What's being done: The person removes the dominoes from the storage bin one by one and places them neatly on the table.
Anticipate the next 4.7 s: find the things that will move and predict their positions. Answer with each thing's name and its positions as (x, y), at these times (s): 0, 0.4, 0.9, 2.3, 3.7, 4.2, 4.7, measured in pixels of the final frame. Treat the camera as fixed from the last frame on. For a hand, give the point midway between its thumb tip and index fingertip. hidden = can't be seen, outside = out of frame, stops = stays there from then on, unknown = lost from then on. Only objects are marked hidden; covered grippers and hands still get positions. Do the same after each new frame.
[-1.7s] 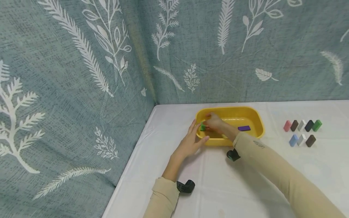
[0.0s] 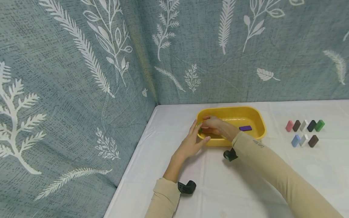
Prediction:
green domino: (201, 130) (201, 130) (204, 128) (290, 106) (325, 139) stops
right hand: (194, 123) (194, 122) (196, 119) (278, 96) (306, 127) (305, 131) (305, 131)

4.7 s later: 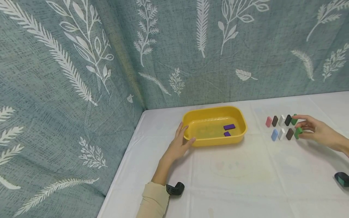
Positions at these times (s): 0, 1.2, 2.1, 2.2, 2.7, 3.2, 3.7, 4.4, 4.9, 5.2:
purple domino: (227, 134) (227, 134) (227, 134) (227, 134) (225, 134) (214, 134) (206, 134) (198, 133) (189, 134) (188, 133)
right hand: (281, 126) (294, 100) (219, 117) (216, 120) (212, 126) (207, 124) (200, 125) (191, 125) (184, 126) (183, 126)

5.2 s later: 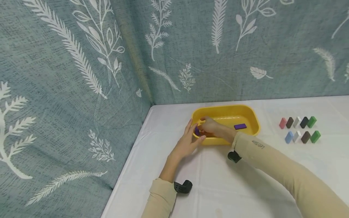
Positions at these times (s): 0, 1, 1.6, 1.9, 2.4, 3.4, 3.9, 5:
purple domino: (197, 131) (197, 131) (200, 131) (205, 128) (210, 125) (267, 100) (313, 98) hidden
right hand: (191, 124) (189, 124) (192, 122) (196, 119) (200, 115) (256, 94) (297, 89) unknown

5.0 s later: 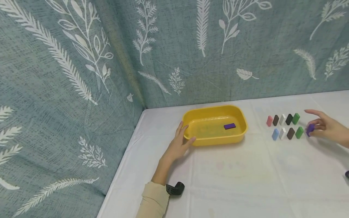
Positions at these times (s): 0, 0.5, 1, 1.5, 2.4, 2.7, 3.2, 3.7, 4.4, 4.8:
purple domino: (230, 126) (230, 126) (230, 126) (230, 126) (230, 126) (230, 126) (230, 126) (226, 126) (227, 125) (217, 125)

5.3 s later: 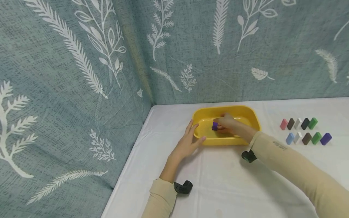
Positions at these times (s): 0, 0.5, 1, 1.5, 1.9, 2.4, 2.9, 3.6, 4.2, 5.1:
purple domino: (215, 126) (207, 126) (199, 127) (198, 126) (197, 127) (198, 129) hidden hidden (204, 127) (229, 112)
right hand: (209, 118) (201, 118) (194, 119) (193, 119) (191, 119) (191, 121) (190, 124) (190, 124) (196, 119) (219, 104)

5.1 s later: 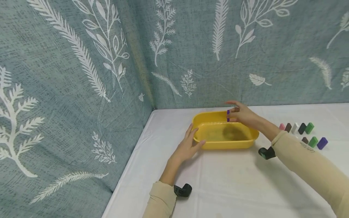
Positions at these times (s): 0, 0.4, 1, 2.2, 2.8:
purple domino: (228, 116) (248, 113) (289, 111) (335, 135) (333, 140)
right hand: (219, 109) (237, 107) (274, 102) (318, 128) (317, 134)

